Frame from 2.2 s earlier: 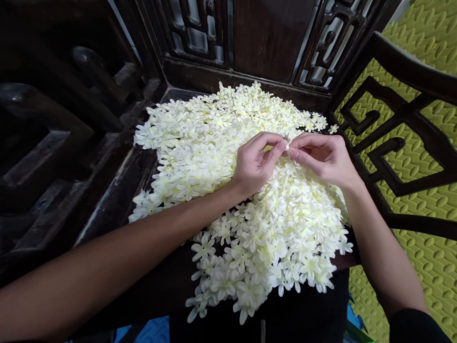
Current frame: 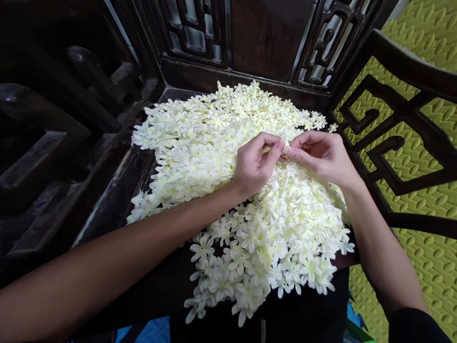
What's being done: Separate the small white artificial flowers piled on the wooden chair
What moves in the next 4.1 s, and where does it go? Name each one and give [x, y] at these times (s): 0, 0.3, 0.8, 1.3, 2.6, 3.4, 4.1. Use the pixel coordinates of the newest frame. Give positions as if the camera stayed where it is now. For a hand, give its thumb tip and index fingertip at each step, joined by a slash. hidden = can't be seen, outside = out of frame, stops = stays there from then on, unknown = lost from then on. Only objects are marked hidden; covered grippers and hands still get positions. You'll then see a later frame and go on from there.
small white artificial flower sprig: [285, 149] [286, 146] [287, 147] [288, 139] [287, 146] stops
left hand: [285, 149]/[284, 149] [285, 149]/[285, 150] [285, 149]/[284, 150] [276, 140]/[270, 144] [285, 148]/[286, 142] stops
right hand: [288, 159]/[288, 154] [289, 152]/[294, 147] [290, 153]/[297, 142] [303, 143]/[308, 132] [293, 153]/[296, 139] [293, 152]/[297, 140] [290, 156]/[300, 144]

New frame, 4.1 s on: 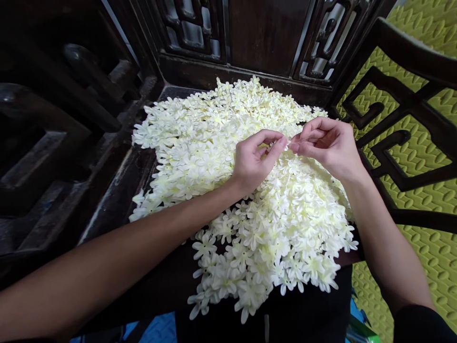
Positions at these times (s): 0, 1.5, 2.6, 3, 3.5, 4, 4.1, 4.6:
small white artificial flower sprig: [288, 144] [280, 139] [287, 143] stops
right hand: [291, 152]/[301, 140] [305, 126]/[317, 123] [288, 149]/[287, 145] [290, 150]/[287, 144] [290, 151]/[287, 146] [289, 154]/[286, 149] stops

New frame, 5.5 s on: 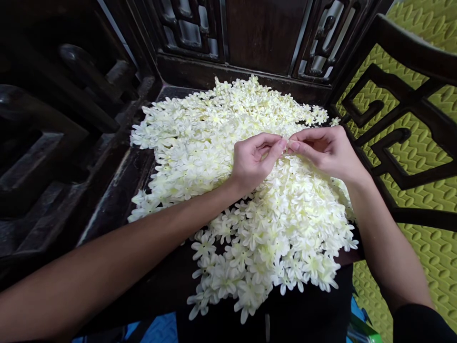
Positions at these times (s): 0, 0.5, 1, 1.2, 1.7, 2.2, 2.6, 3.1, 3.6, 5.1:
left hand: [287, 148]/[289, 144] [284, 148]/[287, 148] [281, 145]/[283, 144] [278, 142]/[280, 142] [286, 154]/[291, 150] [283, 147]/[284, 146] [281, 145]/[282, 143] [284, 147]/[286, 145] [284, 149]/[287, 146] [283, 151]/[286, 148]
right hand: [287, 151]/[283, 149] [287, 153]/[284, 153] [294, 147]/[291, 150] [296, 145]/[293, 148] [285, 143]/[295, 154] [293, 139]/[291, 150] [287, 148]/[290, 147] [287, 147]/[290, 140] [294, 150]/[289, 143] [293, 153]/[289, 147]

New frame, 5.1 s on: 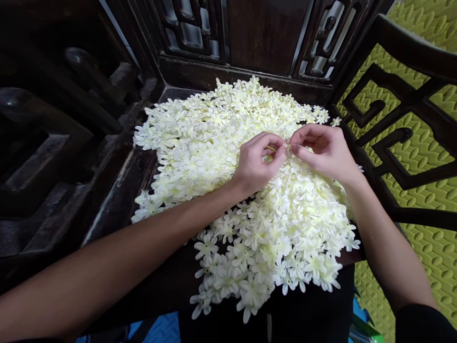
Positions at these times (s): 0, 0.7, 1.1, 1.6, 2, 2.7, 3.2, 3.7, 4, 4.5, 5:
small white artificial flower sprig: [288, 147] [286, 144] [285, 143] [287, 142] [286, 137] [274, 135] [286, 136] [283, 142] [283, 142] [279, 143] [285, 146]
left hand: [285, 151]/[287, 148] [285, 150]/[287, 147] [284, 146]/[284, 145] [284, 143]/[283, 144] [281, 141]/[282, 141] [275, 138]/[278, 139] [285, 144]/[284, 136] [283, 142]/[283, 138] [284, 143]/[284, 138] [289, 146]/[278, 140] [285, 143]/[283, 142]
right hand: [294, 154]/[290, 147] [286, 153]/[290, 146] [287, 150]/[291, 148] [290, 146]/[295, 146] [293, 140]/[298, 141] [311, 116]/[315, 125] [288, 145]/[289, 144] [287, 151]/[283, 146] [288, 151]/[282, 147] [288, 149]/[285, 146] [288, 147]/[285, 146]

